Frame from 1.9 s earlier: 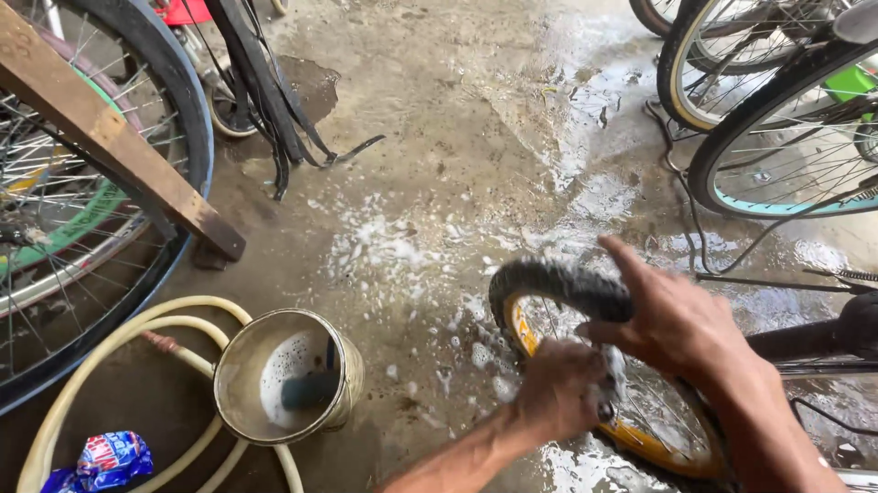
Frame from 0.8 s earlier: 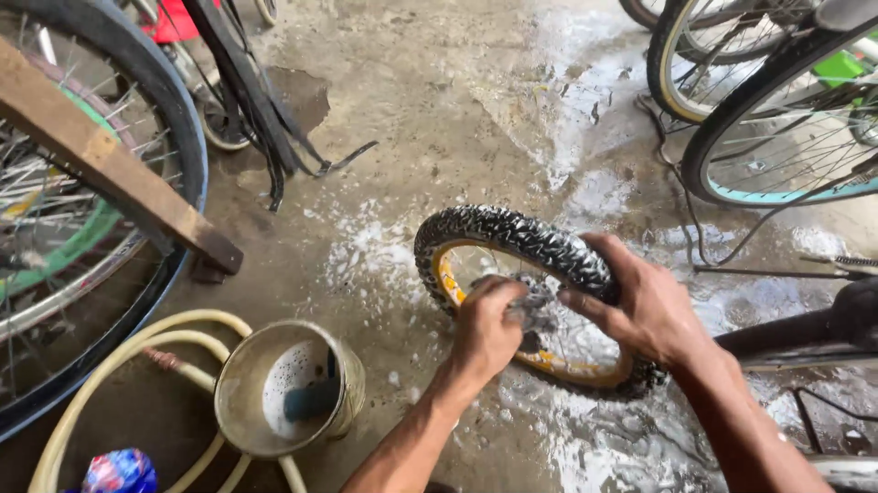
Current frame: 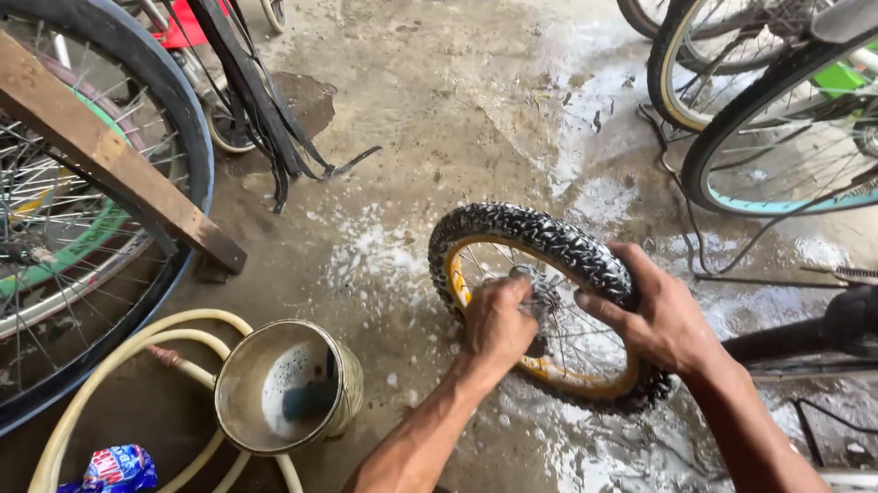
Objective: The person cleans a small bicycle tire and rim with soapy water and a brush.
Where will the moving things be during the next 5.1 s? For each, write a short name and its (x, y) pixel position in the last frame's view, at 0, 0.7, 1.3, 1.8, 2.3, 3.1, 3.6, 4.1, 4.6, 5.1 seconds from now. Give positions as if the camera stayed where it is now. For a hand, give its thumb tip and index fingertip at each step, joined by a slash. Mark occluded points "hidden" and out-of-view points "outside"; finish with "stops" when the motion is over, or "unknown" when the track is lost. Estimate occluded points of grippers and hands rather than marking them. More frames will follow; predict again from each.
small bicycle wheel with yellow rim: (551, 308) (575, 335) (600, 366) (603, 373) (601, 378) (577, 333) (591, 344) (593, 352) (588, 349) (578, 351)
gray soapy scrubbing rag: (532, 290) (477, 325) (554, 335) (560, 351) (569, 349) (475, 276) (532, 283) (535, 338) (553, 319) (572, 339)
left hand: (517, 306)/(528, 297) (475, 335)/(470, 328) (566, 337)/(542, 352) (559, 353)/(544, 356) (594, 365)/(585, 360) (486, 278)/(476, 271) (540, 282)/(543, 273) (527, 325)/(543, 315) (534, 335)/(554, 338) (544, 357)/(539, 349)
right hand: (576, 300)/(609, 251) (619, 324)/(644, 273) (596, 326)/(626, 281) (604, 327)/(666, 311) (594, 315)/(618, 287) (615, 356)/(662, 304) (594, 316)/(647, 281) (600, 323)/(648, 293) (592, 318)/(646, 281) (566, 321)/(619, 286)

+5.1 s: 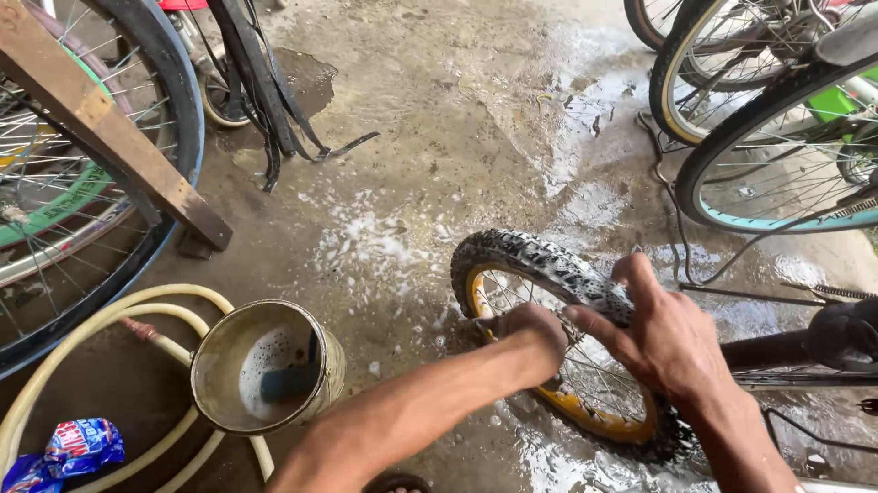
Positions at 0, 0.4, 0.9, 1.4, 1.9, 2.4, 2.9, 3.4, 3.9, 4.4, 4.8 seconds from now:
small bicycle wheel with yellow rim: (576, 345) (589, 346) (595, 344) (628, 380) (556, 323) (596, 341) (604, 354) (595, 346) (591, 350) (619, 372) (626, 371)
gray soapy scrubbing rag: (565, 333) (576, 309) (538, 315) (531, 364) (504, 289) (566, 326) (569, 319) (577, 336) (584, 343) (538, 326) (563, 356)
left hand: (537, 349)/(531, 341) (548, 302)/(566, 305) (522, 332)/(540, 333) (512, 367)/(524, 365) (476, 297)/(481, 279) (549, 350)/(567, 336) (536, 340)/(560, 319) (545, 350)/(551, 354) (557, 338)/(561, 334) (535, 324)/(533, 323) (538, 358)/(549, 350)
right hand: (567, 314)/(621, 282) (614, 315)/(664, 280) (635, 319)/(666, 255) (583, 330)/(597, 287) (590, 343)/(609, 262) (602, 313)/(634, 262) (608, 326)/(643, 274) (596, 328)/(629, 269) (585, 329)/(620, 275) (598, 349)/(643, 260) (582, 333)/(597, 273)

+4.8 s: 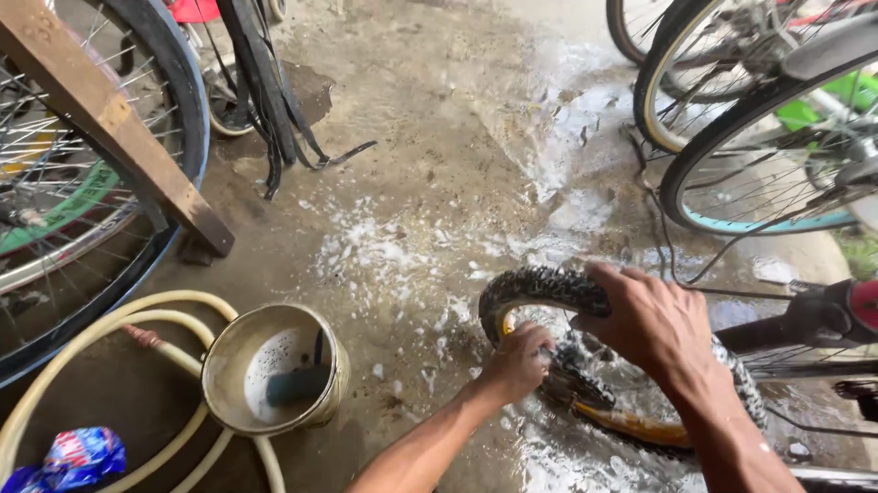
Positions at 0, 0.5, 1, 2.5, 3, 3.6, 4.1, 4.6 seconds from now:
small bicycle wheel with yellow rim: (620, 363) (549, 304) (570, 313) (598, 353) (571, 328) (571, 328) (590, 328) (590, 331)
gray soapy scrubbing rag: (560, 356) (520, 284) (547, 296) (584, 338) (544, 296) (564, 326) (542, 261) (565, 285)
left hand: (537, 359)/(547, 351) (491, 293)/(506, 279) (566, 289)/(542, 280) (582, 354)/(590, 362) (527, 307)/(538, 304) (557, 328)/(563, 328) (534, 248)/(536, 255) (563, 271)/(558, 267)
right hand: (579, 329)/(591, 274) (600, 345)/(633, 296) (595, 295)/(629, 256) (583, 309)/(603, 264) (585, 297)/(602, 248) (583, 298)/(599, 251) (618, 301)/(634, 253) (622, 302)/(637, 253)

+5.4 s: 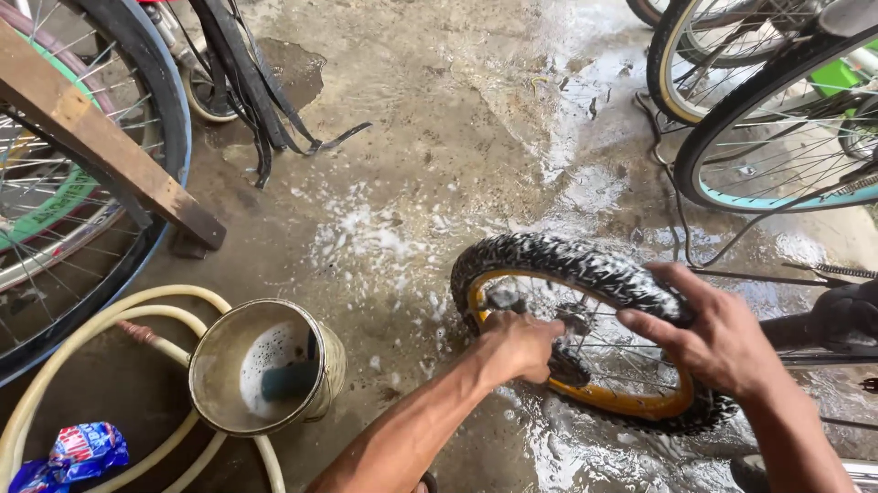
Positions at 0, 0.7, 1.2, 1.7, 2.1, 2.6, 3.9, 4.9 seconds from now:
small bicycle wheel with yellow rim: (593, 333) (610, 338) (604, 350) (612, 369) (625, 371) (565, 308) (568, 313) (575, 307)
gray soapy scrubbing rag: (510, 301) (546, 315) (552, 335) (581, 342) (531, 351) (521, 293) (528, 310) (489, 272)
left hand: (530, 350)/(550, 325) (525, 280)/(527, 287) (540, 333)/(554, 316) (580, 359)/(589, 356) (532, 353)/(540, 345) (503, 309)/(515, 293) (501, 302)/(514, 286) (461, 270)/(472, 259)
right hand: (619, 312)/(650, 266) (669, 348)/(686, 313) (622, 310)/(647, 255) (619, 313)/(666, 281) (603, 312)/(599, 296) (580, 303)/(624, 240) (592, 307)/(631, 261) (603, 292)/(652, 284)

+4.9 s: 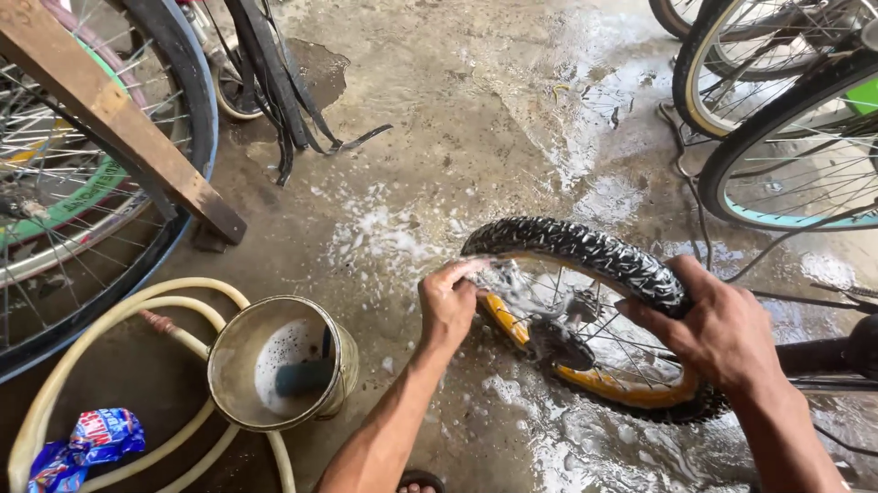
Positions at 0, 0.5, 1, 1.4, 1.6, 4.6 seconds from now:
small bicycle wheel with yellow rim: (593, 320) (595, 319) (601, 309) (607, 312) (612, 313) hidden
gray soapy scrubbing rag: (505, 281) (495, 351) (568, 255) (640, 386) (558, 386) (313, 347)
left hand: (477, 277)/(488, 267) (493, 348)/(498, 343) (573, 241)/(582, 253) (630, 446)/(652, 432) (537, 382)/(543, 383) unknown
right hand: (622, 306)/(674, 300) (622, 301)/(674, 297) (644, 260)/(659, 216) (661, 262)/(676, 232) (667, 265)/(682, 233) unknown

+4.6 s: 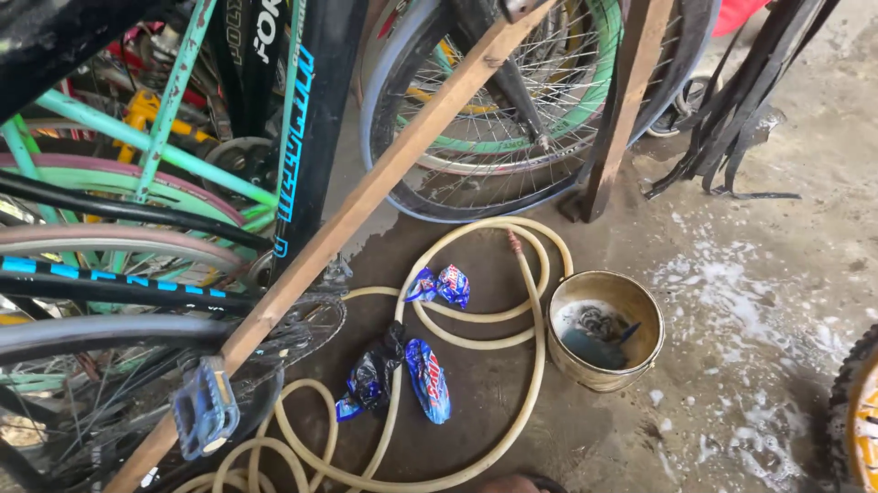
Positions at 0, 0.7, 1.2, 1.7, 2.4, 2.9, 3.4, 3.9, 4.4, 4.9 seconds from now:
cream water hose with reddish nozzle: (527, 274) (524, 267) (511, 256) (821, 331) outside outside outside outside outside outside

